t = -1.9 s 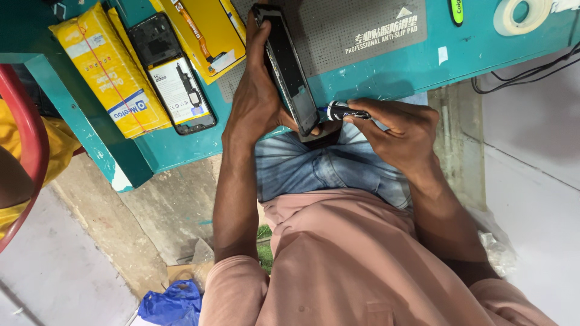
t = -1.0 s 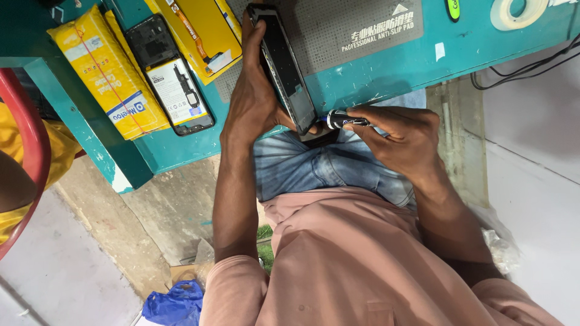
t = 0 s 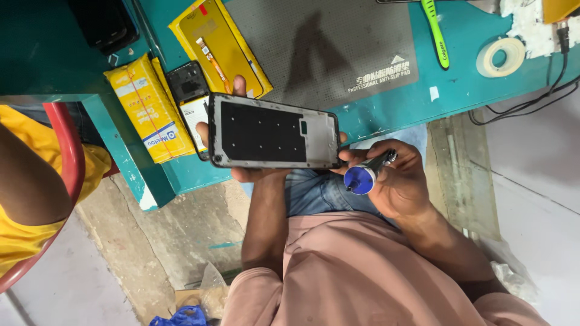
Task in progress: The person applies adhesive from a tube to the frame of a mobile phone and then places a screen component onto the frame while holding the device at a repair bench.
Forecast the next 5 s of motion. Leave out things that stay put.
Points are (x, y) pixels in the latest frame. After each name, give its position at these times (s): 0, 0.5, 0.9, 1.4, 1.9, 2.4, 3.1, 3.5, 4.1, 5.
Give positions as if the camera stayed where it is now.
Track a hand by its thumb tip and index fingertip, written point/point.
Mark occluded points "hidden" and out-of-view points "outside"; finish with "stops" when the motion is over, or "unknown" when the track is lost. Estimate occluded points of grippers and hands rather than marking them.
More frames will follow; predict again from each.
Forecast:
black phone frame: (274, 133) (276, 171) (278, 159) (264, 78) (273, 99) (267, 105) (258, 103) (258, 101) (256, 106) (267, 150)
glue tube with blue nozzle: (368, 172) (358, 180) (348, 164) (350, 56) (339, 60) (356, 79) (323, 76) (320, 80) (320, 85) (338, 110)
left hand: (230, 180)/(194, 125) (201, 206)/(189, 157) (222, 182)/(239, 120) (296, 117)/(232, 64) (300, 141)/(245, 93) (296, 143)/(244, 97) (290, 139)/(237, 91) (286, 135)/(238, 82) (281, 139)/(230, 90) (289, 179)/(243, 145)
right hand: (382, 172)/(371, 156) (367, 183)/(363, 163) (354, 169)/(352, 149) (353, 62)/(359, 43) (341, 65)/(348, 47) (357, 83)/(366, 65) (322, 79)/(328, 61) (318, 80)/(325, 62) (310, 79)/(319, 58) (339, 111)/(348, 94)

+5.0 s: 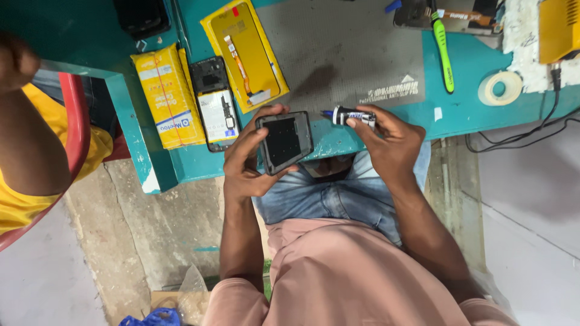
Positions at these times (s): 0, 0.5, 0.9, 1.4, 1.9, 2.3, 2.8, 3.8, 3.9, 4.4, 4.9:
glue tube with blue nozzle: (351, 117) (339, 129) (335, 129) (335, 130) (335, 130) (335, 131) (334, 133) (336, 140) (336, 141) (336, 144) (337, 148)
left hand: (301, 173)/(268, 129) (304, 178)/(275, 136) stops
right hand: (352, 119)/(361, 104) (338, 130)/(344, 116) (331, 130)/(338, 115) (331, 133)/(336, 118) (331, 132)/(336, 119) (330, 133)/(336, 120) (332, 135)/(336, 122) (333, 141)/(337, 129) (333, 141)/(337, 130) (333, 145)/(338, 133) (334, 149)/(339, 138)

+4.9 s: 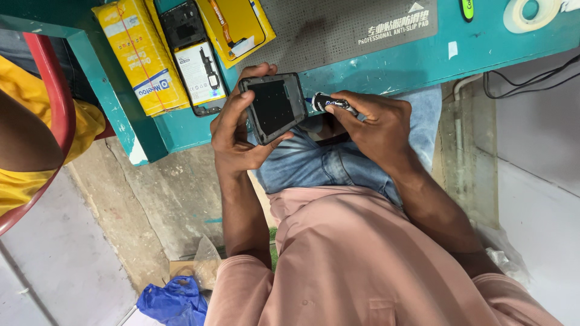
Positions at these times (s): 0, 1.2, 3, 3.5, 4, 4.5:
glue tube with blue nozzle: (333, 104) (333, 110) hidden (342, 114) (337, 114) (336, 114)
right hand: (330, 105)/(334, 91) (333, 112)/(336, 98) outside (343, 115)/(351, 98) (337, 117)/(344, 100) (336, 118)/(343, 101)

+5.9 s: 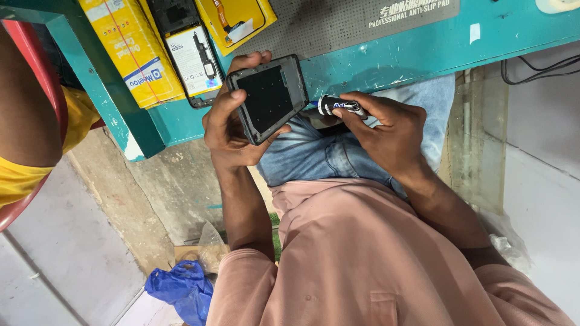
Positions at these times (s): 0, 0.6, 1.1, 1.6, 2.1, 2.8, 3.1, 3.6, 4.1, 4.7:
black phone frame: (268, 97) (267, 101) (257, 96) (294, 110) (307, 143) (298, 134) (296, 135) (280, 122) (309, 61) (297, 56)
glue tube with blue nozzle: (338, 106) (346, 108) (372, 122) (331, 124) (344, 161) (336, 159) (334, 156) (368, 112) (403, 23) outside
left hand: (296, 138)/(246, 92) (295, 139)/(245, 96) (296, 130)/(205, 118) (276, 162)/(257, 123) (332, 186)/(273, 200) (328, 226)/(217, 97) (327, 221)/(209, 85) (332, 186)/(203, 96) (340, 136)/(259, 6) (325, 115)/outside
right hand: (338, 109)/(345, 91) (349, 111)/(357, 93) (379, 118)/(372, 99) (339, 122)/(329, 94) (352, 158)/(339, 132) (343, 159)/(331, 130) (339, 157)/(329, 128) (373, 114)/(362, 89) (402, 32)/(415, 7) outside

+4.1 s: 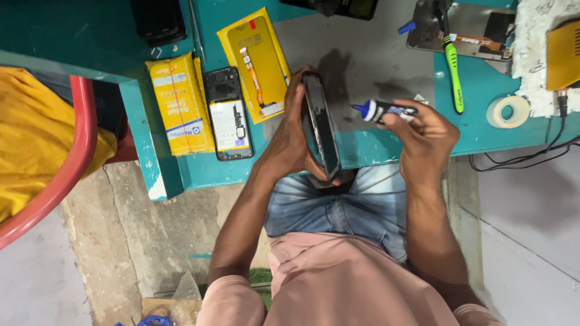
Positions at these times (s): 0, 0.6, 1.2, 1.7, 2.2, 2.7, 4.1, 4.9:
black phone frame: (321, 126) (311, 121) stops
glue tube with blue nozzle: (386, 111) (346, 77) (340, 79) (339, 80) (338, 81) (338, 82) (338, 87) (338, 92)
left hand: (335, 185)/(296, 87) (324, 167)/(291, 76) (319, 179)/(288, 77) stops
right hand: (385, 117)/(394, 103) (340, 74)/(348, 58) (336, 79)/(344, 62) (331, 75)/(339, 56) (331, 76)/(339, 59) (332, 79)/(337, 62) (336, 90)/(343, 75) (336, 94)/(343, 79)

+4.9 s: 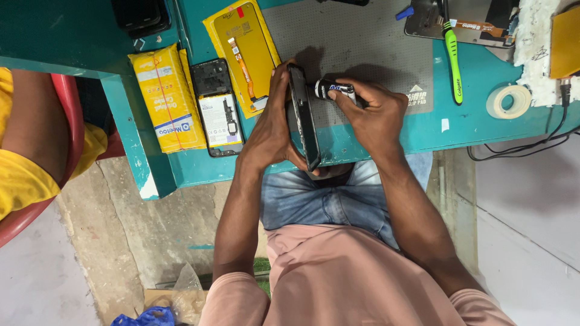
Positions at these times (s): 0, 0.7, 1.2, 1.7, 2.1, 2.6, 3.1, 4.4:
glue tube with blue nozzle: (334, 91) (334, 92) (336, 94) (336, 97) (336, 100) (336, 103) (336, 108) (337, 117)
right hand: (332, 92)/(339, 77) (332, 94)/(339, 79) (333, 97)/(340, 81) (332, 100)/(339, 84) (333, 101)/(339, 87) (333, 104)/(339, 91) (333, 109)/(339, 94) (335, 119)/(340, 105)

